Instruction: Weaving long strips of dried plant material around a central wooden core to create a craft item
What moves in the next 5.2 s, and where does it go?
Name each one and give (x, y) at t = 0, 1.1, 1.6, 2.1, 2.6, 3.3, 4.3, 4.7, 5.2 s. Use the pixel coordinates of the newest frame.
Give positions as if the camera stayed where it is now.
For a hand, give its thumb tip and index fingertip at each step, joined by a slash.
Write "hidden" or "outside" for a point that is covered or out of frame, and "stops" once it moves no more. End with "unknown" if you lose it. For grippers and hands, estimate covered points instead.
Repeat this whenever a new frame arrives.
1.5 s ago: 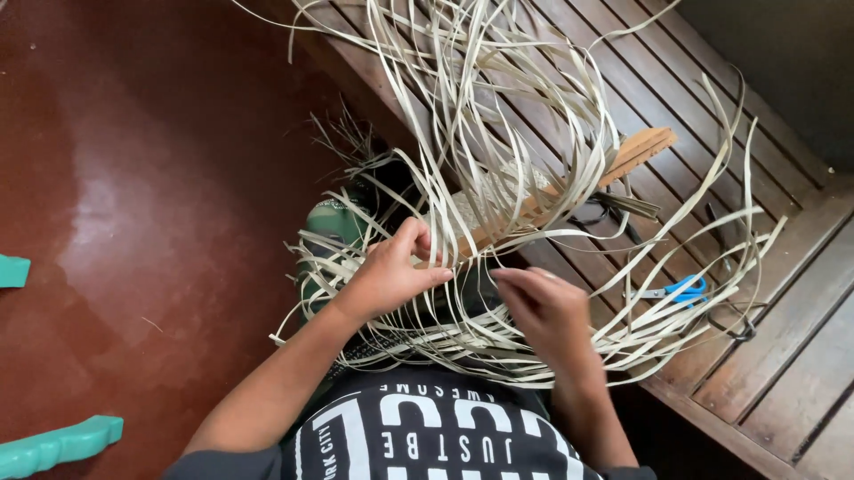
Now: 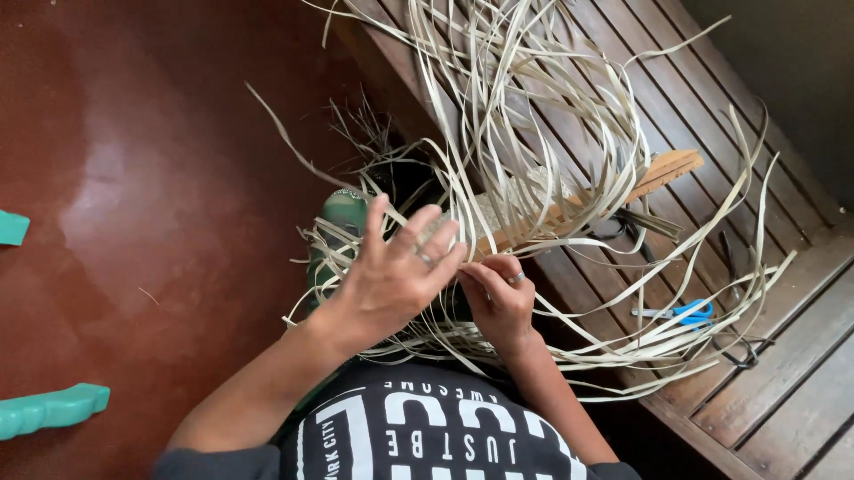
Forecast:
left hand: (446, 261)/(455, 252) (428, 254)/(442, 238) (451, 274)/(449, 267) (463, 279)/(460, 280) (453, 271)/(450, 267) (446, 274)/(443, 274) (459, 281)/(450, 287) (443, 281)/(435, 296) (451, 281)/(440, 291)
right hand: (463, 267)/(462, 265) (461, 271)/(461, 271) (465, 271)/(469, 268) (472, 280)/(473, 283) (471, 266)/(463, 259) (476, 287)/(473, 277) (457, 329)/(463, 327) (465, 352)/(463, 342) (473, 300)/(472, 294)

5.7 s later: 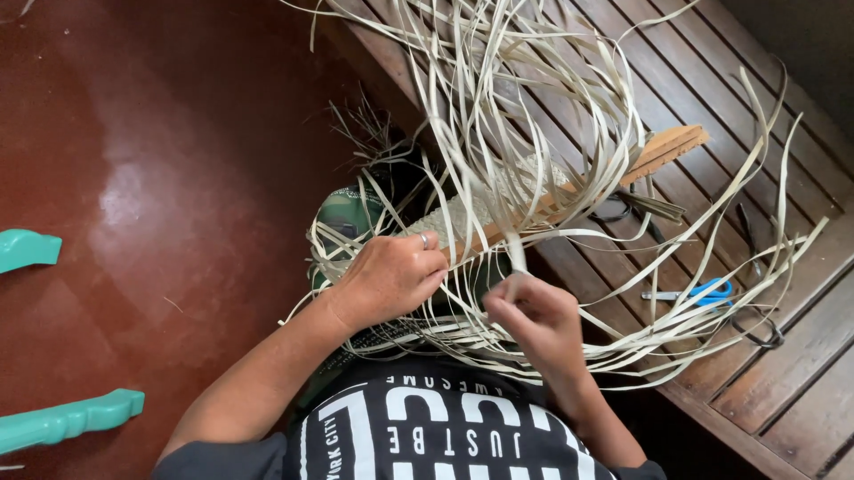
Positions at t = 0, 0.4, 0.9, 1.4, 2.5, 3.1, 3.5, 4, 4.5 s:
left hand: (441, 270)/(431, 276) (424, 251)/(422, 260) (438, 263)/(438, 267) (450, 262)/(451, 258) (456, 271)/(446, 272) (460, 264)/(461, 263) stops
right hand: (485, 307)/(494, 313) (438, 300)/(447, 309) (444, 294)/(441, 289) (482, 282)/(491, 276) (452, 299)/(448, 293) (517, 261)/(521, 260) (475, 295)/(481, 295) (476, 299)/(484, 290) (482, 272)/(484, 266)

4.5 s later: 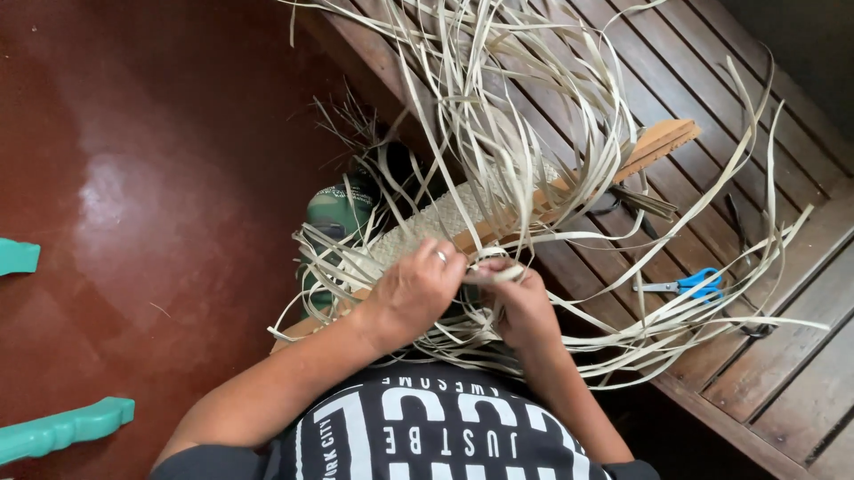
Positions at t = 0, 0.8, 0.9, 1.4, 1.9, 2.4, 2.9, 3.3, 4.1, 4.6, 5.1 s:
left hand: (453, 266)/(453, 269) (468, 261)/(448, 268) (455, 236)/(453, 247) (327, 109)/(325, 76) (493, 259)/(485, 251) (509, 259)/(487, 237) (488, 95)/(488, 91) (584, 213)/(566, 227) (478, 101)/(424, 1) (468, 280)/(479, 263) (504, 301)/(509, 288)
right hand: (472, 273)/(474, 266) (464, 313)/(464, 318) (475, 323)/(467, 334) (534, 322)/(530, 335) (520, 244)/(524, 236) (505, 267)/(507, 260) (491, 268)/(492, 267) (670, 227)/(606, 178) (503, 237)/(496, 227) (493, 230)/(493, 226) (478, 298)/(479, 296)

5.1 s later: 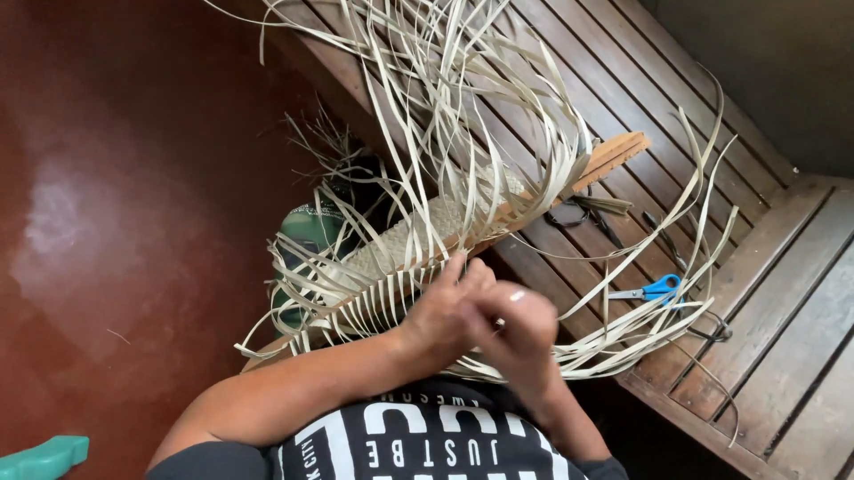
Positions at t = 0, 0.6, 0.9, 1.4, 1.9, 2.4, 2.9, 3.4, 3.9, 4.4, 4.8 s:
left hand: (481, 310)/(485, 296) (375, 289)/(358, 302) (421, 258)/(430, 264) (440, 250)/(443, 249) (441, 252)/(441, 261) (444, 239)/(443, 249) (451, 242)/(439, 253) (455, 237)/(443, 250) (462, 243)/(451, 259) (448, 236)/(439, 246) (446, 245)/(434, 257)
right hand: (455, 307)/(456, 305) (466, 260)/(463, 257) (467, 250)/(462, 247) (469, 250)/(466, 246) (462, 264)/(455, 269) (475, 259)/(480, 250) (462, 260)/(474, 254) (466, 259)/(472, 263) (467, 257)/(474, 256) (458, 272)/(465, 278) (464, 253)/(458, 242)

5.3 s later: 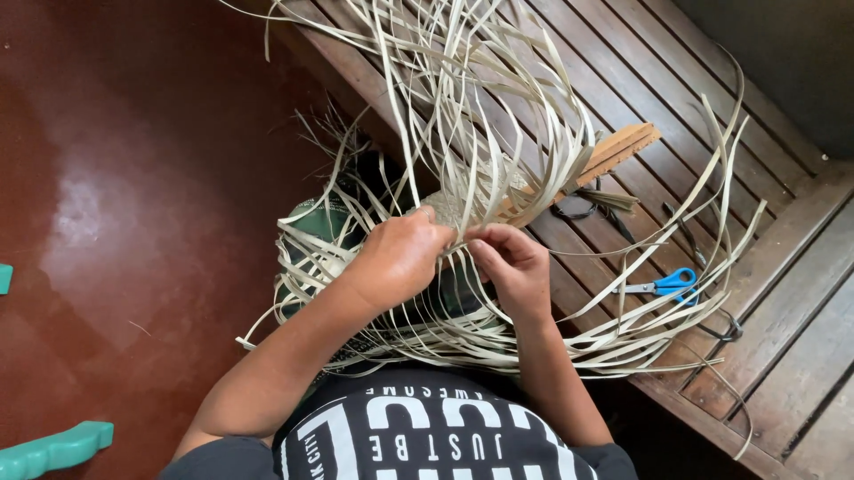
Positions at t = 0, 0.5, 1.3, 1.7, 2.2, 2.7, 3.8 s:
woven strip mat on wooden stick: (443, 227) (443, 226) (443, 227) (446, 225) (449, 222) (456, 221) (461, 223)
left hand: (436, 248)/(437, 261) (444, 248)/(430, 263) (444, 243)/(432, 258) (449, 253)/(440, 263) (446, 256)/(441, 264) (444, 256)/(439, 268) (459, 256)/(452, 262)
right hand: (466, 241)/(470, 234) (454, 262)/(443, 261) (461, 248)/(460, 242) (455, 239)/(464, 241) (465, 254)/(467, 255) (452, 304)/(463, 297) (490, 249)/(487, 243)

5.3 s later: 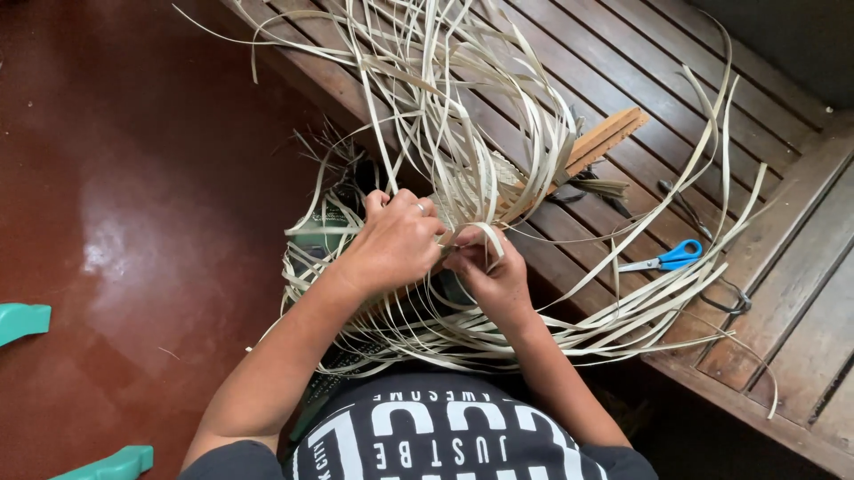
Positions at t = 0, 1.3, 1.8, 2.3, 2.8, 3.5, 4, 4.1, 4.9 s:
woven strip mat on wooden stick: (442, 221) (449, 224) (457, 222) (466, 216) (478, 222) (472, 219) (467, 220) (465, 219) (459, 225)
left hand: (431, 244)/(430, 246) (453, 241)/(444, 242) (457, 248)/(445, 247) (463, 244)/(461, 248) (469, 247)/(465, 253) (472, 244)/(469, 240) (477, 238)/(474, 249) (471, 243)/(472, 248) (449, 238)/(463, 246)
right hand: (447, 256)/(459, 238) (454, 271)/(456, 262) (515, 254)/(537, 243) (482, 234)/(489, 240) (510, 278)/(524, 274) (526, 251)/(552, 233) (486, 240)/(494, 227) (497, 233)/(503, 229) (676, 321)/(685, 302)

